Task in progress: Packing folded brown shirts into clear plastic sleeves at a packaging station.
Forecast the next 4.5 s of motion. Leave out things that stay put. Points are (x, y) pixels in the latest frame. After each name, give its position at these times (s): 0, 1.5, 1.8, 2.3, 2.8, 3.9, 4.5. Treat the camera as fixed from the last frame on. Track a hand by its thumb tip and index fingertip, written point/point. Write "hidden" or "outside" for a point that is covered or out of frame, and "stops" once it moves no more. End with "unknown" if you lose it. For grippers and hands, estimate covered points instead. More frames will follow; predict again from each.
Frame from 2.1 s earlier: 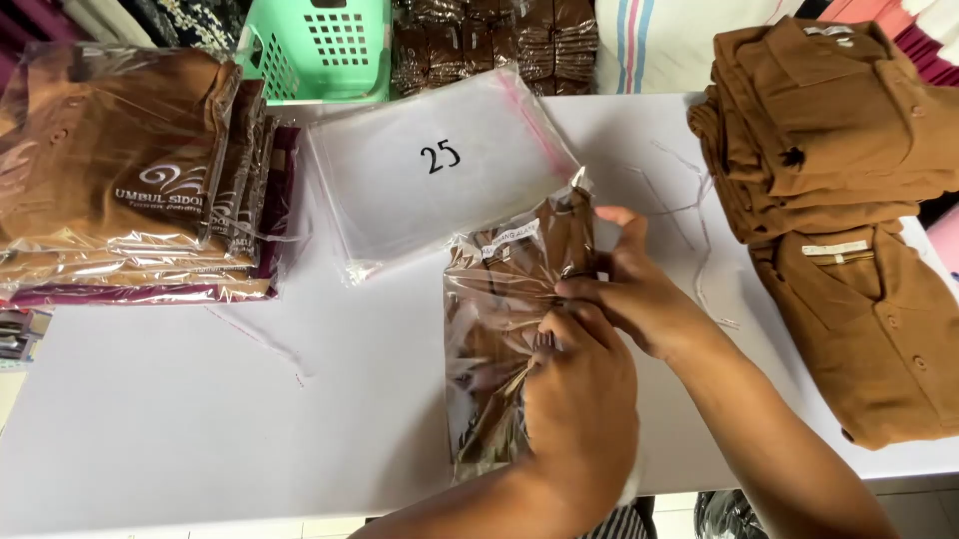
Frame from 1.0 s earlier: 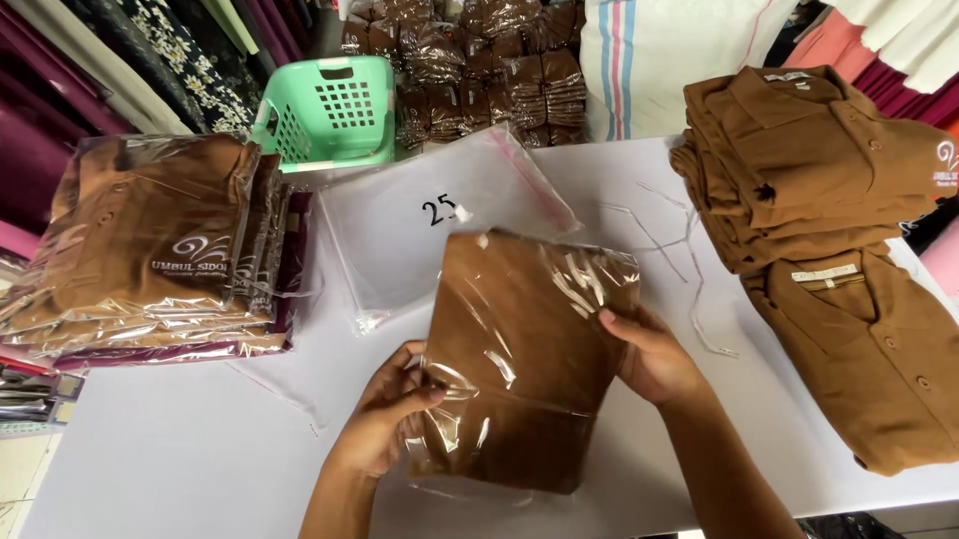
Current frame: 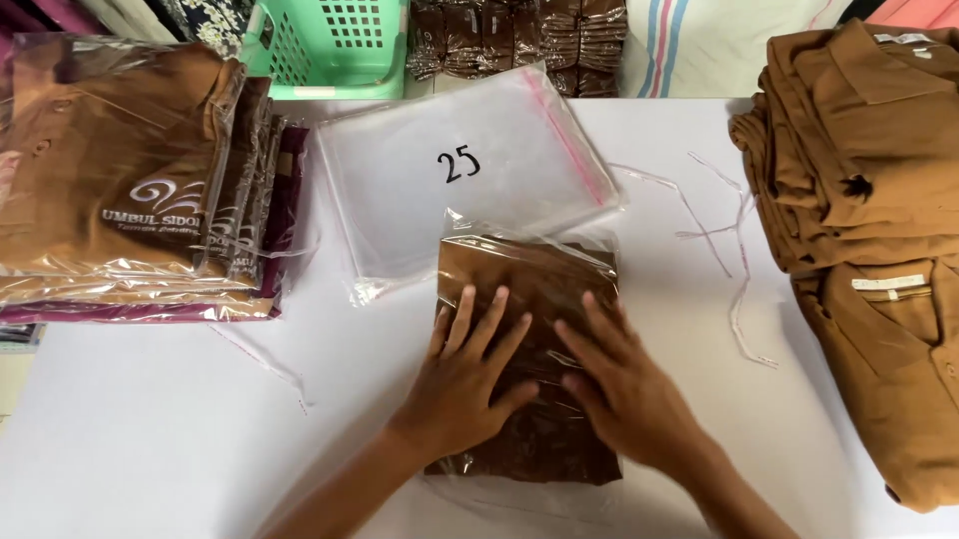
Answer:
brown polo shirt in clear plastic sleeve: (527, 359) (539, 372) (544, 371) (545, 362) (546, 405) (544, 307) (537, 305)
left hand: (538, 390)/(530, 316) (452, 430)/(442, 431) (447, 413)/(443, 423) (441, 405)/(450, 402) (436, 449)/(441, 447) (463, 235)/(439, 200) (546, 310)/(539, 251)
right hand: (569, 380)/(560, 324) (636, 421)/(649, 371) (652, 405)/(646, 394) (654, 403)/(649, 382) (656, 478)/(641, 450) (626, 276)/(633, 241) (552, 298)/(547, 256)

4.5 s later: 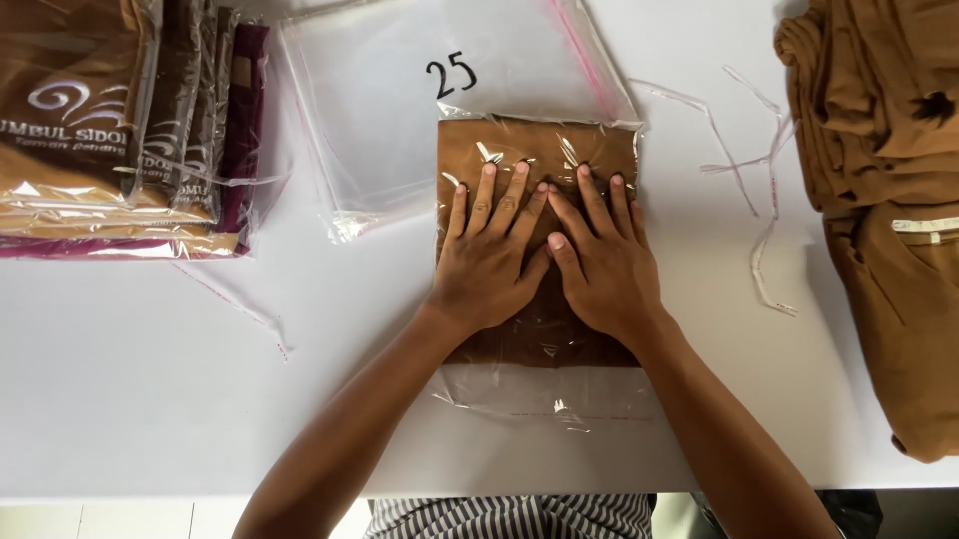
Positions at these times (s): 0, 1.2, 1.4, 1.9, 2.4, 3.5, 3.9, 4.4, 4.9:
brown polo shirt in clear plastic sleeve: (539, 247) (587, 297) (599, 324) (612, 342) (610, 359) (576, 325) (570, 311) (543, 289) (547, 289)
left hand: (549, 252)/(544, 185) (433, 307)/(427, 287) (428, 281)/(424, 281) (450, 230)/(443, 232) (460, 219)/(460, 211) (429, 127)/(404, 134) (458, 177)/(434, 159) (441, 130)/(442, 123) (604, 129)/(604, 125)
right hand: (557, 239)/(553, 191) (682, 267)/(713, 253) (708, 327)/(747, 334) (709, 373)/(749, 390) (706, 409)/(762, 414) (628, 166)/(623, 151) (648, 143)/(641, 133) (639, 123)/(638, 117) (640, 124)/(639, 116)

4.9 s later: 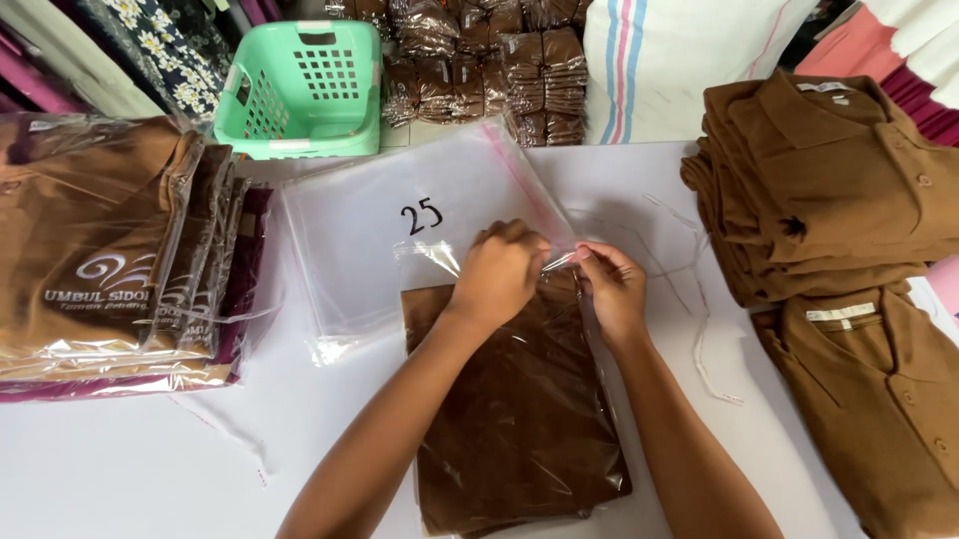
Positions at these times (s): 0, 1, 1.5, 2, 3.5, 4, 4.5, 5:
thin adhesive backing strip: hidden hidden hidden (551, 247) (462, 252) (395, 242) (345, 291) (333, 272)
left hand: (545, 256)/(545, 252) (578, 234)/(565, 241) (568, 237)/(562, 239) (538, 217)/(536, 215) (449, 243)/(443, 257) (372, 202)/(378, 207) (370, 245)/(346, 286) (325, 244)/(301, 259)

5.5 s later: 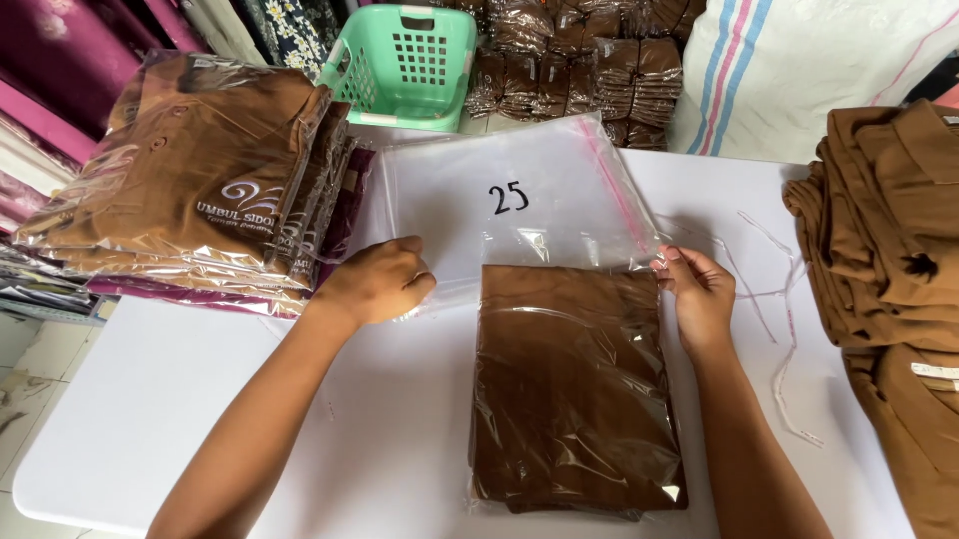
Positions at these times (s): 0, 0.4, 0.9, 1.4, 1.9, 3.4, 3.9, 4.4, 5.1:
left hand: (428, 280)/(410, 295) (410, 292)/(418, 282) (479, 231)/(461, 245) (465, 235)/(476, 251) (491, 251)/(492, 244) (482, 233)/(482, 255) (372, 392)/(377, 349) (466, 210)/(483, 240) (506, 254)/(499, 256)
right hand: (672, 251)/(665, 249) (669, 252)/(664, 249) (651, 257)/(655, 252) (656, 257)/(656, 256) (664, 261)/(667, 259) (667, 253)/(653, 279) (673, 260)/(657, 277) (664, 262)/(651, 279) (671, 245)/(653, 279)

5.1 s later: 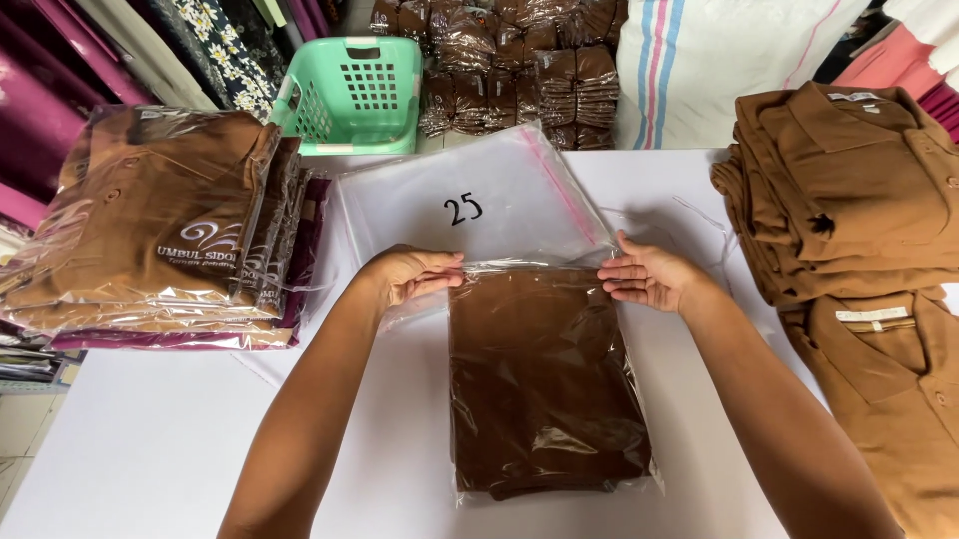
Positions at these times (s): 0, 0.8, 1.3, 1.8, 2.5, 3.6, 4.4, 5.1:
brown polo shirt in clear plastic sleeve: (544, 377) (546, 378) (548, 384) (554, 393) (553, 393) (549, 392) (560, 398) (585, 349)
left hand: (464, 258)/(460, 261) (457, 272)/(461, 260) (460, 302)/(451, 270) (457, 324)/(449, 300) (547, 363)/(514, 303) (548, 375)/(536, 319) (482, 366)/(460, 340) (460, 347)/(474, 338)
right hand: (614, 232)/(604, 265) (620, 272)/(607, 258) (620, 294)/(610, 259) (613, 301)/(616, 279) (559, 347)/(555, 301) (555, 365)/(543, 317) (597, 365)/(607, 333) (662, 327)/(682, 318)

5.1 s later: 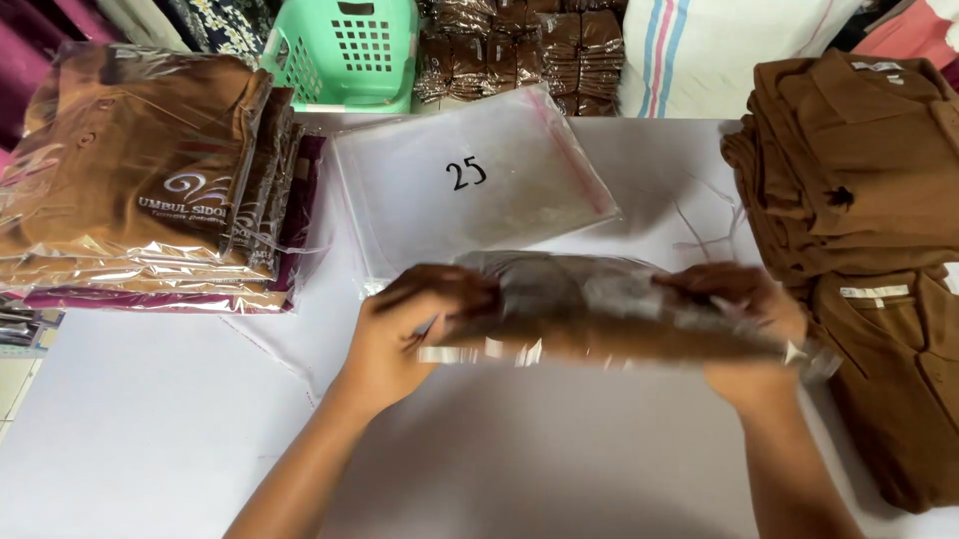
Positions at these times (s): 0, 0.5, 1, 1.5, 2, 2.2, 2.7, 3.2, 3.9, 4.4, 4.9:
brown polo shirt in clear plastic sleeve: (599, 317) (563, 377) (554, 378) (551, 384) (559, 383) (572, 382) (458, 392) (227, 416) (206, 414) (168, 425) (160, 433)
left hand: (472, 311)/(486, 302) (444, 392)/(486, 389) (538, 362)/(519, 301) (546, 360)/(536, 305) (497, 338)/(448, 308) (506, 355)/(457, 319) (336, 415)/(304, 361) (78, 423)/(76, 402) (138, 412)/(95, 393) (182, 407)/(102, 386) (371, 247)/(358, 246)
right hand: (676, 298)/(698, 289) (651, 373)/(625, 370) (583, 365)/(578, 308) (563, 361)/(555, 311) (613, 356)/(661, 321) (610, 368)/(631, 341) (498, 387)/(519, 333) (224, 446)/(249, 398) (196, 428)/(163, 379) (277, 389)/(233, 373) (548, 262)/(537, 234)

